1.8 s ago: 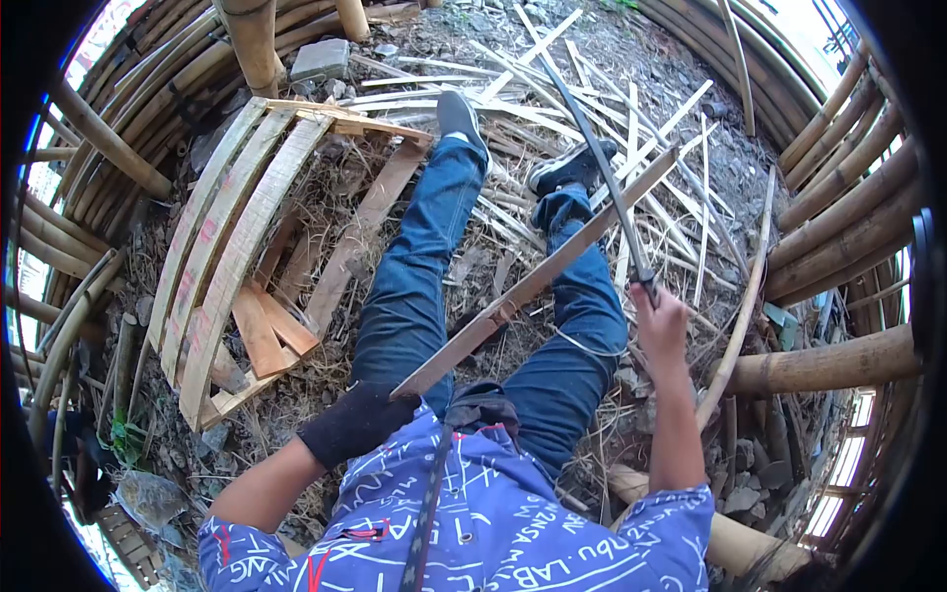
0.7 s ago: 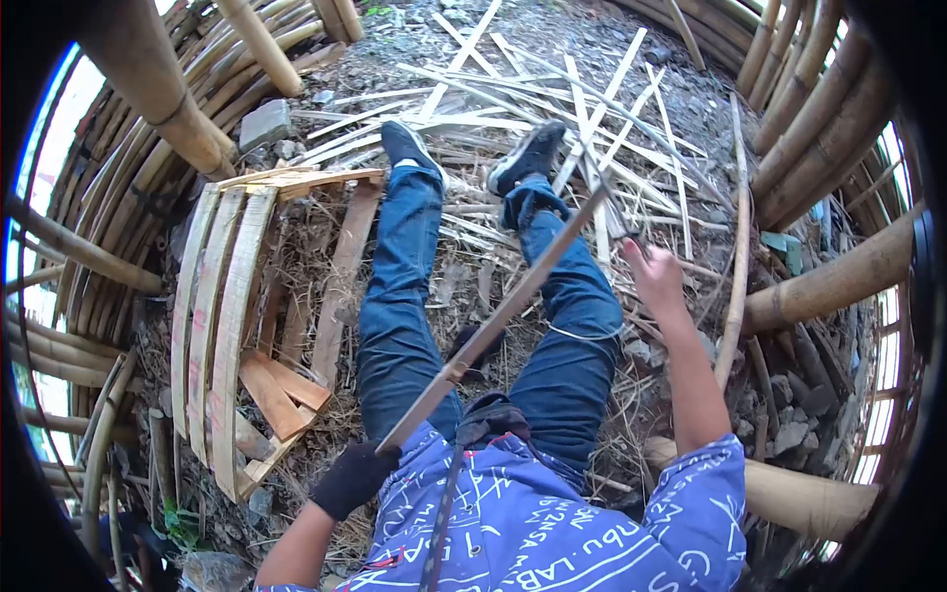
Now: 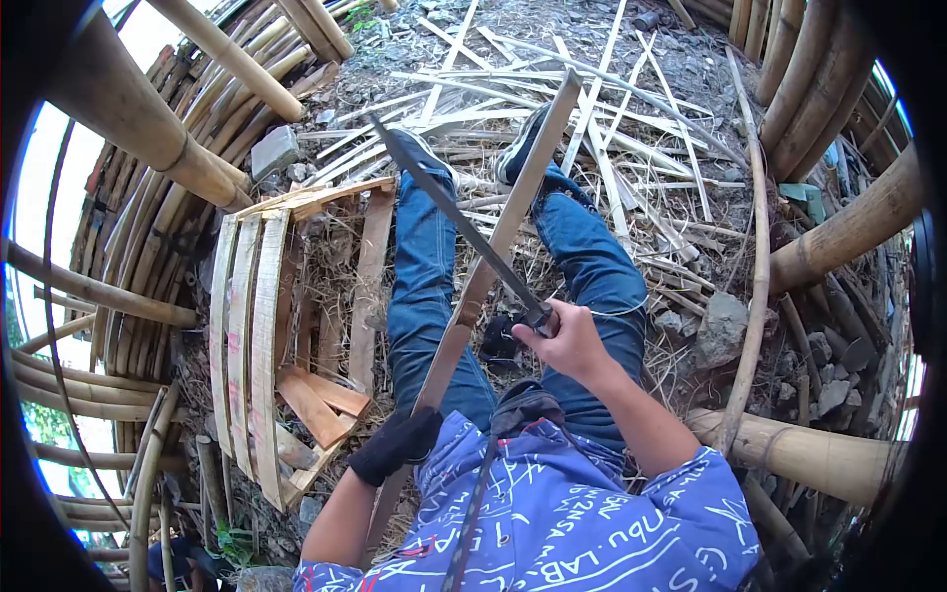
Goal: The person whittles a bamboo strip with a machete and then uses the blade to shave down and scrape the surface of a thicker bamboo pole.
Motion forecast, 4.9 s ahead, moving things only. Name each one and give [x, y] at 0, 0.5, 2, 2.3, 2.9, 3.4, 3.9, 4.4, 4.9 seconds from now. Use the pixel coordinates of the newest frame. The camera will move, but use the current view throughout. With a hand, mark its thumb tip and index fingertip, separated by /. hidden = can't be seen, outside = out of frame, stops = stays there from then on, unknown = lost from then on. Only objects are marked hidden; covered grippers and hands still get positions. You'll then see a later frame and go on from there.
long steel machete: [466, 226] [452, 257] [490, 177] [395, 244] [519, 153] [556, 174] [492, 203] [496, 208] [479, 210]
long flat bamboo strip: [473, 303] [483, 300] [454, 284] [472, 295] [463, 295] [420, 284] [458, 283] [491, 278] [504, 285]
left hand: [430, 405]/[438, 421] [467, 390]/[465, 403] [425, 385]/[427, 425] [440, 392]/[436, 431] [439, 410]/[430, 445] [406, 387]/[409, 412] [441, 388]/[440, 403] [457, 384]/[458, 405] [459, 407]/[457, 419]
right hand: [524, 332]/[541, 327] [568, 262]/[576, 252] [534, 308]/[545, 300] [516, 307]/[526, 291] [561, 243]/[573, 245] [566, 277]/[575, 280] [506, 346]/[521, 345] [512, 350]/[529, 352] [534, 328]/[549, 327]

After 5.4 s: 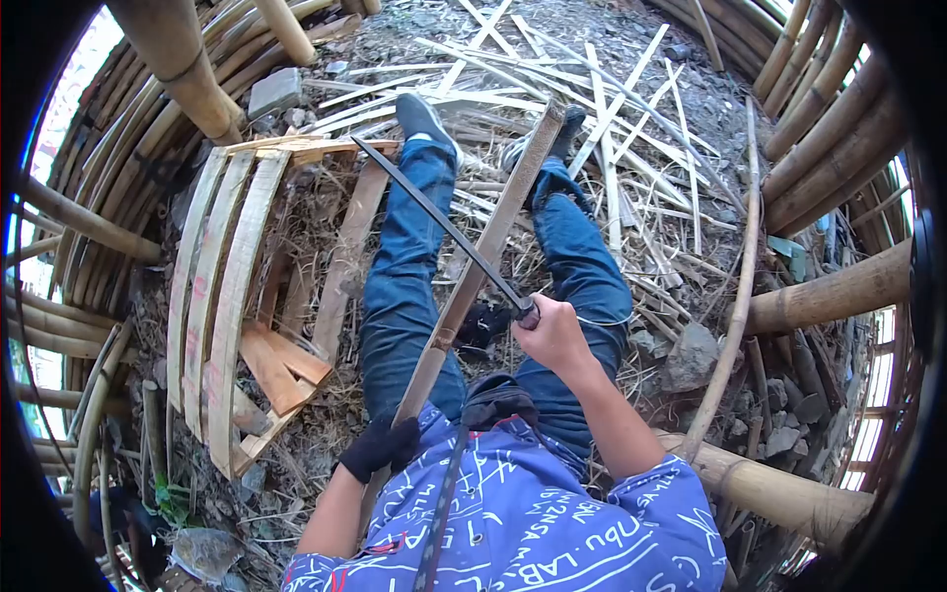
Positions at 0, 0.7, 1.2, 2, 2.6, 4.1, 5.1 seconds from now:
long steel machete: [448, 228] [512, 195] [474, 251] [517, 198] [465, 291] [505, 202] [456, 260]
long flat bamboo strip: [451, 323] [474, 333] [483, 323] [478, 328] [477, 320] [460, 327] [473, 330]
left hand: [412, 421]/[413, 436] [433, 441]/[434, 431] [441, 424]/[436, 429] [441, 437]/[429, 435] [440, 420]/[434, 433] [417, 440]/[407, 447] [427, 424]/[429, 442]
right hand: [520, 317]/[531, 315] [591, 263]/[599, 257] [576, 284]/[588, 271] [596, 273]/[602, 271] [574, 296]/[585, 279] [602, 259]/[606, 253] [556, 333]/[567, 324]

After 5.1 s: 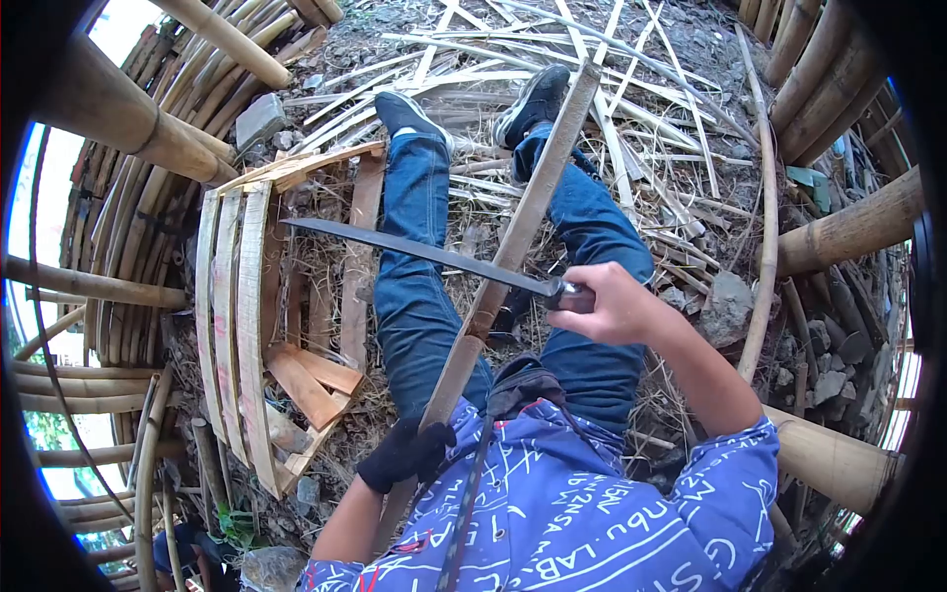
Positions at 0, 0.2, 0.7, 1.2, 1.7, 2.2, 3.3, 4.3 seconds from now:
long steel machete: [441, 256] [430, 270] [455, 277] [458, 229] [506, 158] [496, 167] [520, 154] [513, 203]
long flat bamboo strip: [479, 321] [480, 305] [477, 308] [480, 316] [482, 328] [485, 333] hidden [421, 339]
left hand: [445, 424]/[451, 441] [440, 414]/[450, 434] [446, 432]/[441, 446] [447, 432]/[443, 448] [448, 444]/[442, 458] [447, 464]/[445, 475] unknown
right hand: [558, 315]/[572, 303] [557, 328]/[568, 304] [587, 300]/[608, 268] [590, 277]/[614, 258] [598, 251]/[623, 242] [610, 235]/[637, 231] [627, 223]/[646, 219] [536, 327]/[555, 338]

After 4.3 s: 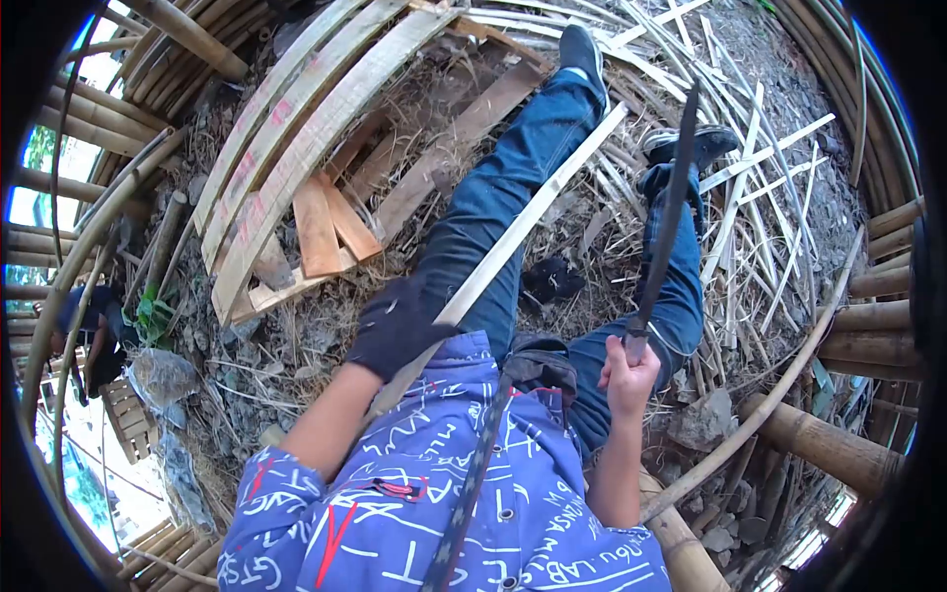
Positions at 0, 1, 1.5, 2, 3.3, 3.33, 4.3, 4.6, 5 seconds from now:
long steel machete: [670, 219] [535, 214] [585, 243] [534, 235] [695, 212] [667, 217] [587, 220] [612, 194] [679, 198]
long flat bamboo strip: [496, 263] [507, 281] [639, 259] [660, 264] [681, 274] [684, 273] [692, 262] [690, 263] [683, 262]
left hand: [447, 326]/[426, 275] [412, 400]/[406, 394] [525, 350]/[513, 353] [549, 369]/[541, 348] [533, 377]/[526, 357] [538, 374]/[531, 353] [551, 361]/[541, 339] [543, 362]/[536, 338] [532, 367]/[526, 346]
right hand: [611, 331]/[616, 351] [552, 368]/[549, 382] [590, 370]/[589, 395] [603, 367]/[631, 369] [703, 348]/[706, 363] [685, 355]/[693, 369] [648, 359]/[688, 364] [664, 350]/[699, 363] [686, 330]/[703, 347]

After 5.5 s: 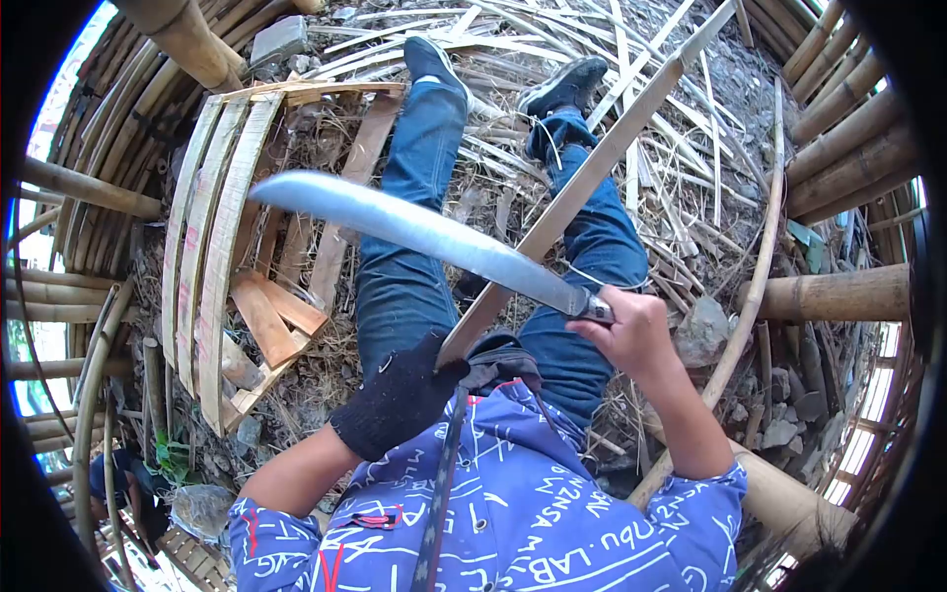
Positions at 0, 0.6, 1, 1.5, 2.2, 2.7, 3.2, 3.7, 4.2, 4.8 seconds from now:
long steel machete: [436, 237] [402, 265] [451, 195] [434, 203] [500, 137] [436, 213] [430, 213] [460, 169] [531, 109] [496, 135]
long flat bamboo strip: [562, 210] [554, 207] [555, 209] [552, 220] [535, 200] [532, 190] [533, 179] [538, 184] [529, 173] [543, 170]
left hand: [459, 368]/[448, 354] [486, 369]/[480, 347] [486, 365]/[479, 358] [481, 379]/[469, 372] [446, 393]/[440, 380] [413, 421]/[405, 411] [400, 427]/[392, 415] [398, 433]/[386, 423] [386, 447]/[375, 432] [382, 447]/[366, 434]
right hand: [568, 318]/[611, 307] [540, 342]/[586, 324] [559, 311]/[605, 305] [569, 294]/[614, 288] [588, 258]/[624, 259] [569, 282]/[611, 274] [570, 273]/[609, 268] [582, 262]/[616, 260] [613, 229]/[642, 238] [619, 216]/[642, 224]

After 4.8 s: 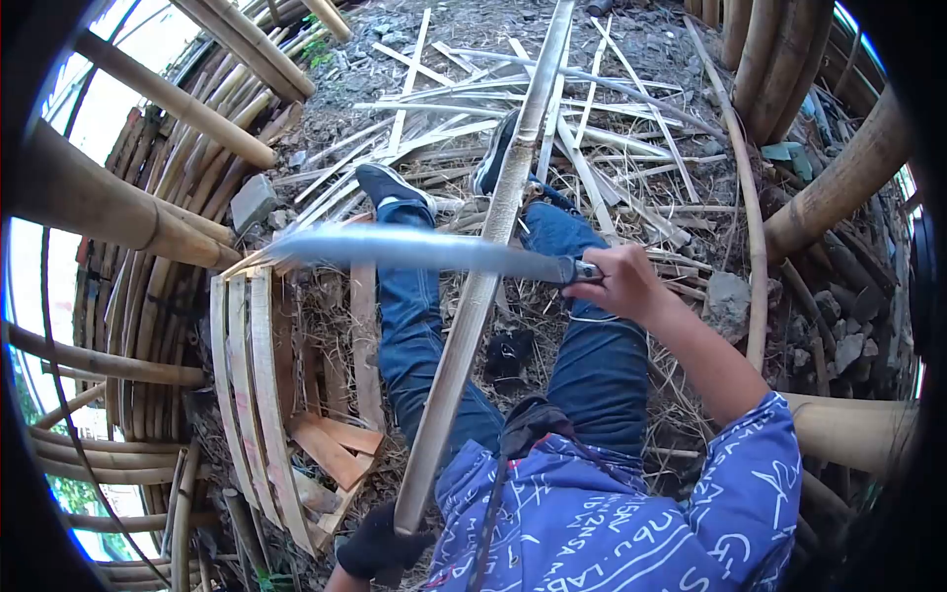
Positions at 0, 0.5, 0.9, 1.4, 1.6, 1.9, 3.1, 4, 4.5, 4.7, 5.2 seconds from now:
long steel machete: [436, 252] [457, 186] [479, 158] [510, 177] [460, 219] [449, 275] [377, 385] [467, 269] [412, 332] [514, 279] [426, 326]
long flat bamboo strip: [490, 259] [480, 264] [474, 279] [493, 294] [500, 306] [486, 338] [452, 351] [475, 315] [468, 327] [467, 330] [487, 309]
left hand: [436, 527]/[421, 521] [431, 532]/[415, 522] [432, 524]/[419, 505] [438, 475]/[432, 457] [463, 465]/[461, 436] [468, 488]/[470, 455] [461, 475]/[450, 474] [472, 477]/[453, 473] [461, 469]/[443, 460] [458, 468]/[440, 458] [470, 440]/[453, 428]
right hand: [565, 270]/[596, 261] [567, 243]/[601, 239] [566, 213]/[600, 218] [531, 307]/[549, 326] [478, 356]/[497, 363] [483, 393]/[499, 399] [501, 425]/[537, 406] [539, 351]/[574, 353] [541, 368]/[571, 357] [544, 333]/[581, 332] [536, 363]/[577, 349]

